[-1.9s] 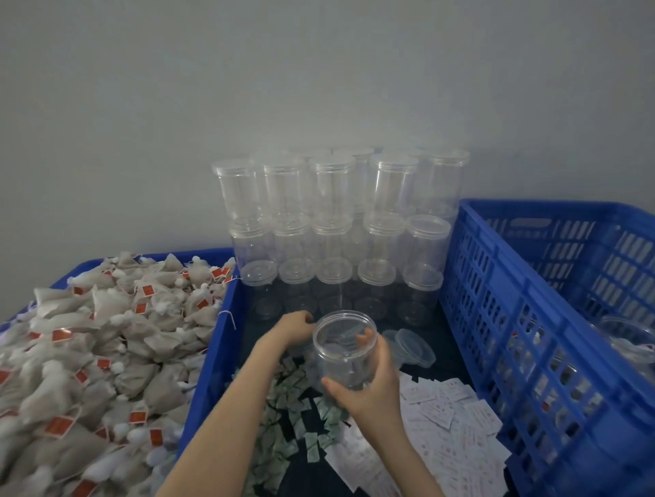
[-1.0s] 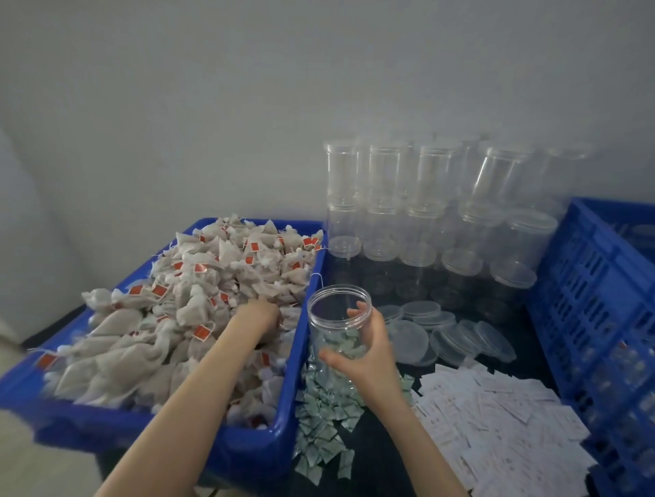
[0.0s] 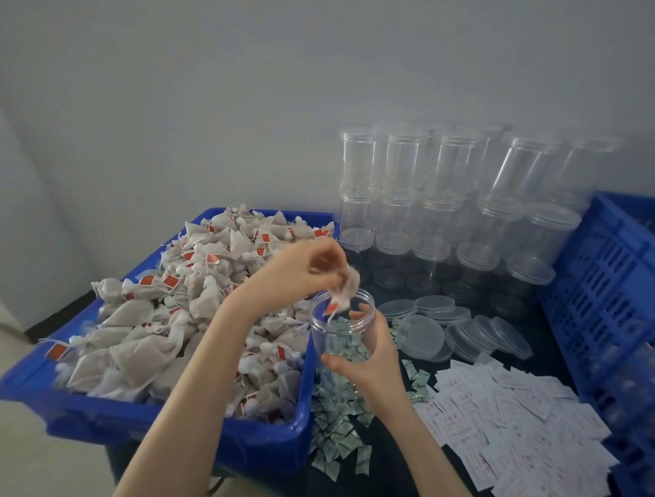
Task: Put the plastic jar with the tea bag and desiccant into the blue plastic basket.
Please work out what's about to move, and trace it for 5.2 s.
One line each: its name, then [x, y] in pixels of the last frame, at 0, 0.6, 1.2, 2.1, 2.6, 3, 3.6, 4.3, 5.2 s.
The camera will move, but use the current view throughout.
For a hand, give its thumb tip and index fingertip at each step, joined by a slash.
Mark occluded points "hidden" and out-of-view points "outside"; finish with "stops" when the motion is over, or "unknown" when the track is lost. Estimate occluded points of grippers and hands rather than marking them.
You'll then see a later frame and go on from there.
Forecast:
clear plastic jar: [343, 330] [355, 326] [351, 333] [348, 336] [356, 336] [354, 337] [348, 345] [349, 343] [356, 340]
tea bag with red tag: [344, 288] [361, 349] [359, 355] hidden hidden hidden hidden hidden hidden
tea bag with red tag: hidden [291, 361] [291, 288] [352, 359] [360, 360] [358, 362] [352, 362] hidden hidden
tea bag with red tag: hidden hidden hidden hidden hidden [296, 304] [346, 310] [347, 309] [359, 347]
left hand: [345, 277]/[348, 273] [289, 369]/[293, 351] [286, 279]/[294, 274] [281, 313]/[292, 297] [301, 331]/[300, 321] [289, 294]/[292, 300] [340, 291]/[353, 297] [339, 283]/[355, 287] [295, 335]/[293, 330]
right hand: [318, 363]/[349, 305] [329, 358]/[365, 302] [326, 369]/[359, 310] [327, 371]/[358, 312] [332, 371]/[364, 313] [329, 375]/[362, 314] [324, 372]/[353, 311] [324, 376]/[353, 316] [336, 373]/[363, 319]

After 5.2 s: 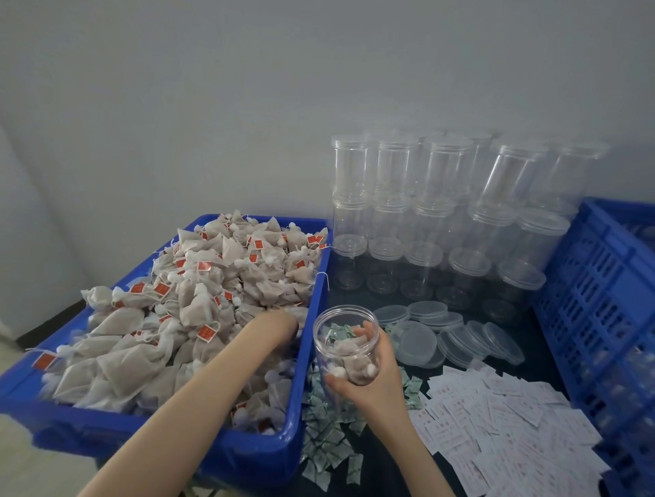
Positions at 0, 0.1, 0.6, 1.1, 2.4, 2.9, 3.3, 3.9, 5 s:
clear plastic jar: [346, 347] [347, 348] [352, 349] [352, 351] [382, 358] [435, 353] [449, 364] [446, 376] [444, 404]
tea bag with red tag: hidden hidden hidden [287, 307] [383, 355] [434, 355] [448, 366] [445, 379] hidden
left hand: [288, 342]/[285, 337] [286, 336]/[285, 331] [299, 321]/[299, 320] [284, 297]/[289, 296] [372, 353]/[368, 359] [363, 316]/[373, 313] [352, 376]/[360, 372] [362, 379]/[370, 367] [436, 395]/[450, 399]
right hand: [326, 381]/[353, 326] [325, 382]/[354, 326] [329, 383]/[358, 325] [329, 385]/[359, 329] [346, 386]/[384, 326] [401, 378]/[443, 331] [417, 392]/[455, 345] [415, 407]/[452, 361] [400, 430]/[442, 365]

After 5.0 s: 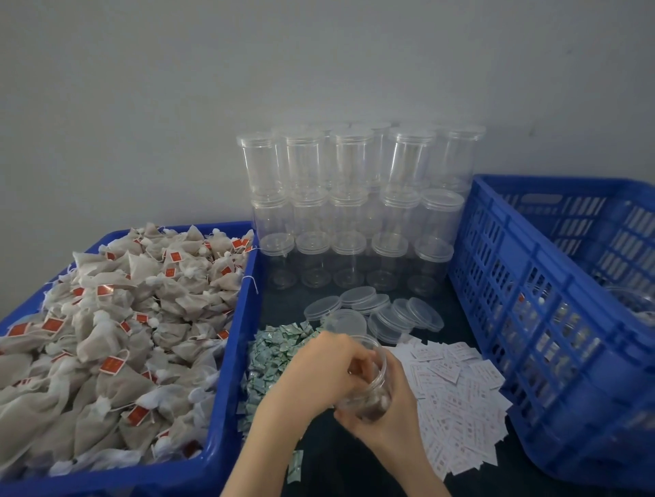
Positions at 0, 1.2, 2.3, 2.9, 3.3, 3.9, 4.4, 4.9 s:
clear plastic jar: [366, 383] [455, 378] [447, 371] [423, 359] [427, 348] [423, 300] [453, 248] [588, 180]
small green desiccant packet: hidden [454, 391] [446, 387] [425, 372] [428, 365] [426, 319] [462, 266] [601, 179]
white printed paper slip: hidden hidden [389, 356] [416, 309] [413, 332] [405, 281] [438, 220] [576, 162]
left hand: [358, 377]/[371, 378] [396, 367]/[393, 365] [384, 353]/[388, 352] [400, 293]/[407, 289] [413, 313]/[421, 309] [438, 308]/[409, 254] [472, 249]/[429, 182] [534, 241]/[539, 194]
right hand: [329, 418]/[362, 347] [420, 412]/[465, 352] [413, 411]/[454, 349] [399, 391]/[431, 335] [401, 380]/[432, 324] [422, 308]/[442, 256] [424, 227]/[448, 179] [592, 122]/[606, 112]

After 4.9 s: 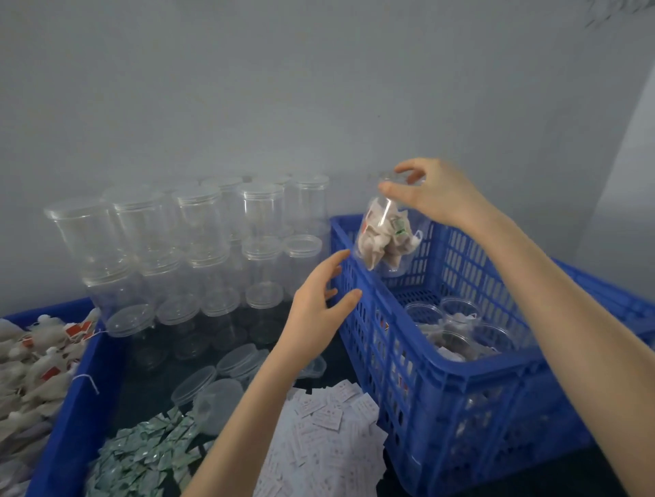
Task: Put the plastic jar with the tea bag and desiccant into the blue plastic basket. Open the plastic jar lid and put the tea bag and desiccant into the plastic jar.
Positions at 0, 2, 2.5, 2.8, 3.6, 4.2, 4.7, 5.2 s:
clear plastic jar: [263, 216] [263, 216] [263, 216] [263, 216] [263, 219] [215, 266] [201, 371] [220, 375]
clear round jar lid: [261, 190] [261, 190] [261, 190] [261, 190] [264, 190] [214, 224] [200, 312] [220, 317]
left hand: [356, 288]/[349, 248] [285, 318]/[295, 299] [246, 340]/[253, 319] [223, 351]/[231, 331] [215, 349]/[223, 329] [206, 289]/[149, 243] [215, 333]/[205, 275] [246, 332]/[215, 294]

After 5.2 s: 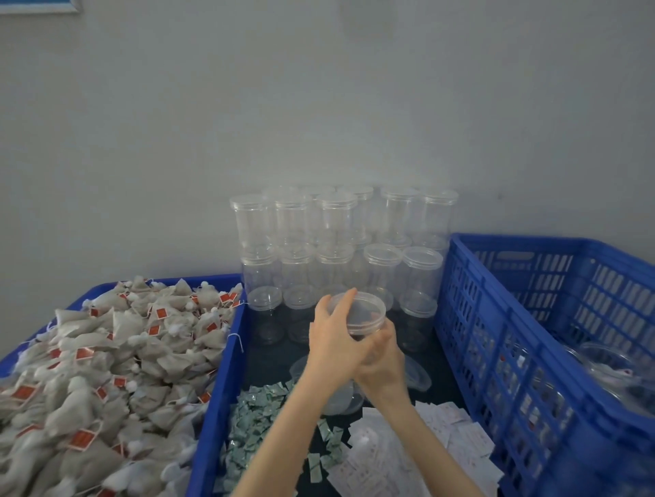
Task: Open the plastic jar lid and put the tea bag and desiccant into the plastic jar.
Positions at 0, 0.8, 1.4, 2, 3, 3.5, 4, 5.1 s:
clear plastic jar: [350, 361] [341, 377] [336, 403] [333, 408] [364, 383] [386, 369] [381, 373] [246, 403]
clear round jar lid: [357, 309] [345, 331] [342, 353] [337, 352] [319, 323] hidden hidden [347, 360]
left hand: [384, 328]/[356, 288] [354, 347]/[322, 281] [350, 378]/[336, 306] [346, 370]/[334, 307] [340, 324]/[300, 299] [364, 352]/[347, 337] [370, 361]/[362, 347] [187, 444]/[185, 435]
right hand: [330, 359]/[356, 321] [328, 401]/[340, 340] [329, 429]/[327, 372] [328, 425]/[326, 370] [334, 413]/[369, 358] [359, 396]/[395, 347] [356, 401]/[388, 352] [219, 456]/[253, 373]

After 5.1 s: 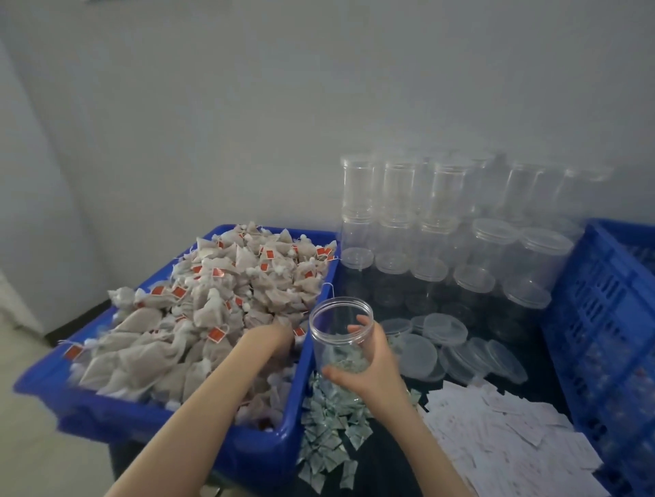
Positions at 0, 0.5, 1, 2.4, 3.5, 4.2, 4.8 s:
clear plastic jar: [342, 340] [340, 346] [332, 353] [346, 349] [342, 356] [345, 346] [350, 336]
tea bag with red tag: hidden hidden [294, 271] [349, 369] [346, 374] [349, 363] hidden
tea bag with red tag: hidden hidden hidden hidden [278, 315] [344, 328] [352, 350]
left hand: [286, 362]/[284, 356] [272, 364]/[284, 359] [288, 265]/[301, 251] [299, 337]/[303, 329] [275, 301]/[279, 300] [344, 315]/[358, 310] [297, 351]/[292, 341]
right hand: [317, 376]/[350, 317] [315, 383]/[348, 323] [306, 389]/[341, 330] [318, 386]/[353, 329] [316, 392]/[349, 332] [318, 380]/[349, 325] [327, 367]/[360, 316]

